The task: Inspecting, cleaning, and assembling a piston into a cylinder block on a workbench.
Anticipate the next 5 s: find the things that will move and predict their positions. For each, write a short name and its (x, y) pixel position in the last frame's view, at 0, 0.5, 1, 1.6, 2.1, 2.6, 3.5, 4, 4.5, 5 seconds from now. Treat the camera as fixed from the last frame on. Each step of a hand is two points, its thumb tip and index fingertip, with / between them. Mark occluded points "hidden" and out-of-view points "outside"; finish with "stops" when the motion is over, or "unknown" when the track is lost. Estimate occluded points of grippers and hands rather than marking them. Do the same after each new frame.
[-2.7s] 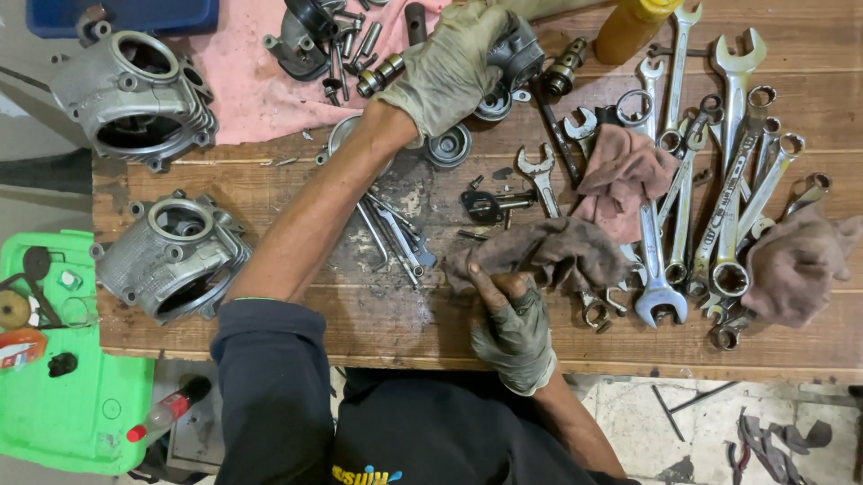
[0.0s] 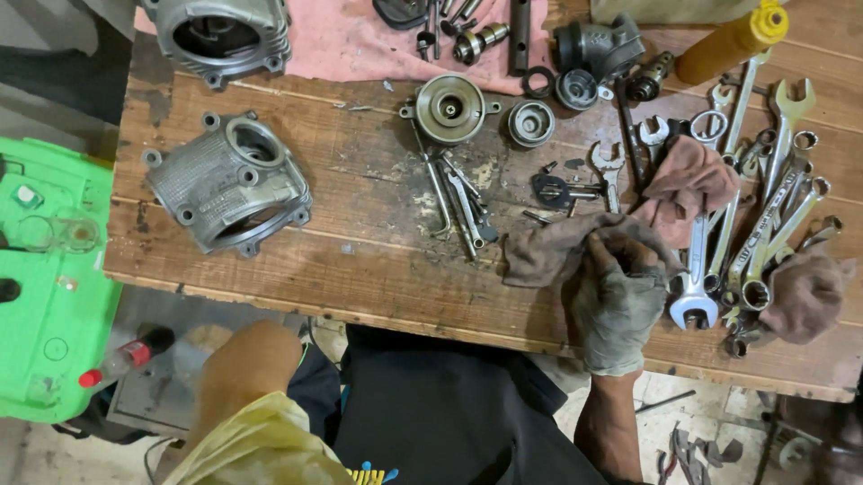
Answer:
grey finned aluminium cylinder head: (227, 185) (227, 185) (232, 188) (244, 177) (267, 182) (339, 198) (353, 211) (357, 215) (373, 212) (379, 214)
right hand: (590, 252)/(596, 230) (605, 252)/(603, 251) (572, 252)/(572, 236) (583, 250)/(605, 249) (576, 250)/(572, 228) (576, 253)/(595, 222) (574, 245)/(607, 253) (554, 271)/(575, 253) (467, 291)/(477, 266) (433, 305)/(439, 263)

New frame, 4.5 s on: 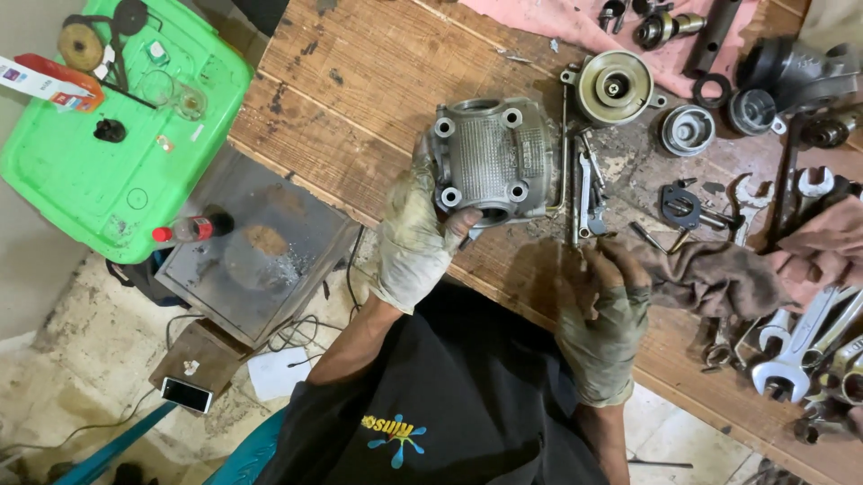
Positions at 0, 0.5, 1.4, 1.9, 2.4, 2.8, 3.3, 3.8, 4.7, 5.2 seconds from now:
grey finned aluminium cylinder head: (491, 162) (497, 165) (494, 163) (495, 169) (413, 165) (405, 167) (398, 163) (400, 164) (400, 147) (428, 125)
left hand: (479, 211)/(425, 142) (487, 217)/(433, 143) (506, 232)/(426, 128) (482, 210)/(432, 102) (362, 194)/(330, 50) (331, 167)/(328, 47) (322, 162)/(331, 49) (325, 159)/(336, 55) (366, 132)/(389, 34) (400, 122)/(389, 42)
right hand: (561, 270)/(586, 248) (522, 271)/(550, 231) (479, 263)/(558, 204) (500, 289)/(565, 240) (499, 286)/(536, 237) (500, 285)/(535, 237) (502, 281)/(525, 236) (504, 277)/(525, 232) (504, 264)/(523, 225) (505, 264)/(523, 222)

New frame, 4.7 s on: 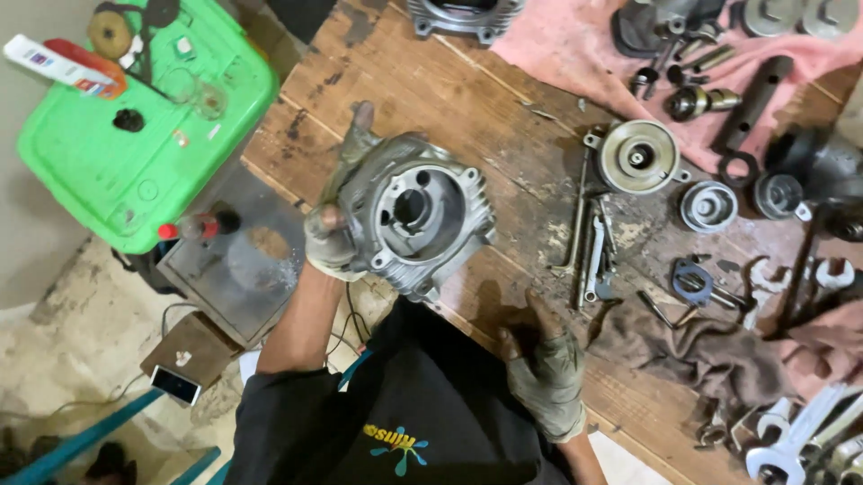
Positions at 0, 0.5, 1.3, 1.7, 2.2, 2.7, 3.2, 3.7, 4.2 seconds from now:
grey finned aluminium cylinder head: (415, 216) (447, 193) (489, 205) (503, 210) (507, 206) (508, 202) (511, 206) (511, 205) (503, 209)
left hand: (383, 199)/(418, 95) (418, 191)/(416, 99) (478, 217)/(428, 109) (495, 224)/(441, 112) (497, 216)/(464, 131) (498, 209)/(474, 127) (497, 221)/(478, 137) (495, 226)/(484, 139) (490, 227)/(488, 143)

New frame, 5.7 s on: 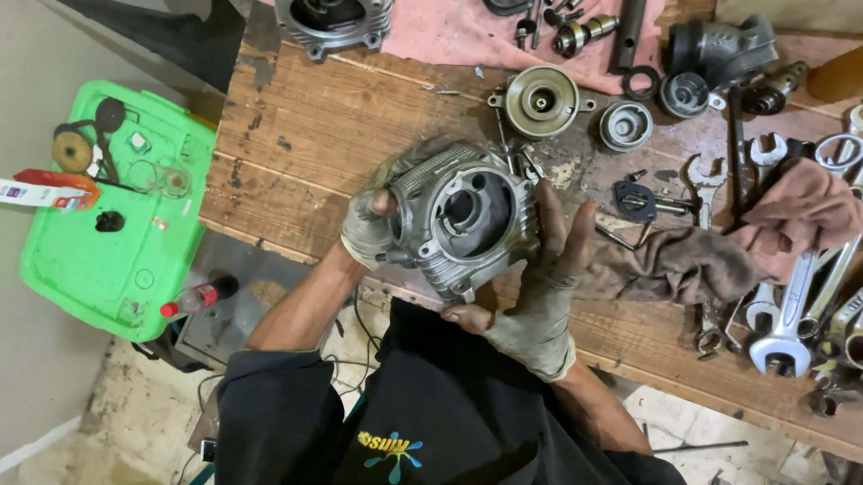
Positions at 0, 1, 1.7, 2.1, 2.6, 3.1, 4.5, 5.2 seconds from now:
grey finned aluminium cylinder head: (458, 218) (456, 244) (463, 247) (464, 245) (458, 245) (458, 241) (449, 236) (440, 231)
yellow flip-cap oil bottle: (839, 77) (839, 77) (839, 77) (839, 77) (839, 77) (839, 77) outside outside
left hand: (394, 200)/(459, 137) (442, 291)/(418, 173) (451, 289)/(435, 202) (452, 294)/(435, 208) (445, 290)/(434, 201) (437, 262)/(428, 189) (414, 249)/(407, 168) (405, 240)/(397, 166)
right hand: (461, 312)/(586, 209) (444, 326)/(539, 270) (507, 300)/(485, 263) (486, 337)/(468, 270) (499, 327)/(474, 272) (620, 283)/(621, 247) outside outside

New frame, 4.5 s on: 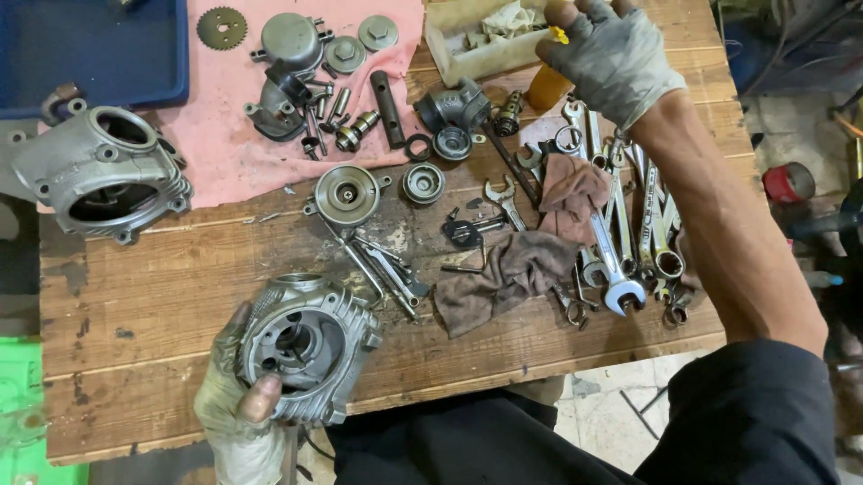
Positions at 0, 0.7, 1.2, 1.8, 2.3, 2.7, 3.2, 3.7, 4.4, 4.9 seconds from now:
grey finned aluminium cylinder head: (307, 348) (307, 343) (307, 342) (296, 339) (280, 358) (279, 358) (276, 361) (284, 356) (296, 356) (305, 361)
left hand: (274, 378)/(241, 307) (272, 370)/(240, 305) (271, 370)/(237, 303) (268, 352)/(238, 305) (256, 365)/(236, 316) (263, 368)/(238, 318) (268, 364)/(234, 328) (277, 371)/(238, 332) (293, 372)/(243, 321) (295, 379)/(255, 326)
right hand: (546, 51)/(551, 44) (587, 40)/outside (609, 58)/(579, 23) (419, 282)/(367, 279) (356, 311)/(319, 310) (341, 334)/(319, 332) (338, 378)/(296, 331) (337, 380)/(275, 348) (348, 399)/(310, 365) (404, 355)/(351, 330)

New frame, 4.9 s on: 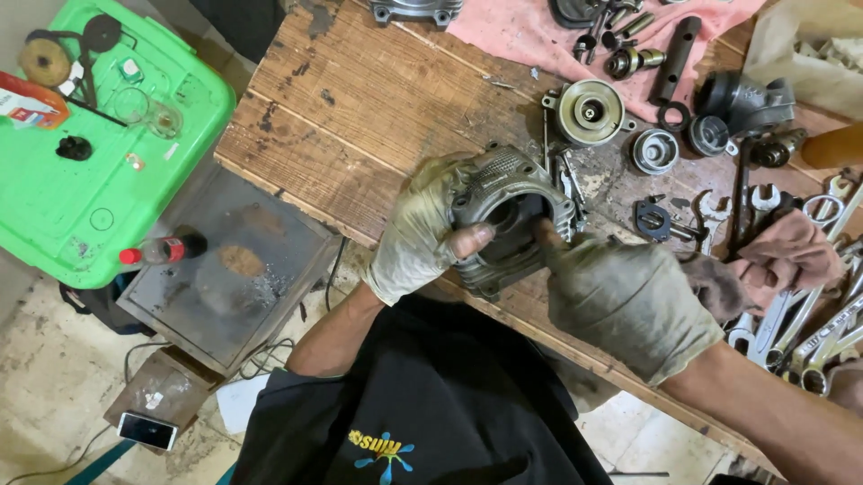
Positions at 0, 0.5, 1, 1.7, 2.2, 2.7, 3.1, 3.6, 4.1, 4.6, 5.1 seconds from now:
grey finned aluminium cylinder head: (508, 220) (491, 219) (496, 216) (508, 209) (516, 210) (515, 214) (509, 219) (506, 220) (513, 212) (518, 213) (517, 219)
left hand: (492, 229)/(487, 160) (478, 220)/(476, 161) (481, 224)/(480, 160) (500, 235)/(488, 159) (498, 225)/(489, 163) (494, 225)/(491, 164) (492, 233)/(487, 167) (492, 235)/(486, 168) (501, 242)/(487, 177) (498, 235)/(492, 165) (498, 233)/(493, 166)
right hand: (566, 278)/(538, 225) (589, 184)/(541, 170) (551, 215)/(507, 204) (504, 266)/(491, 241) (582, 268)/(516, 189) (531, 273)/(492, 236) (525, 260)/(542, 244) (523, 226)/(521, 203) (496, 285)/(490, 265) (569, 284)/(518, 213) (529, 279)/(492, 232)

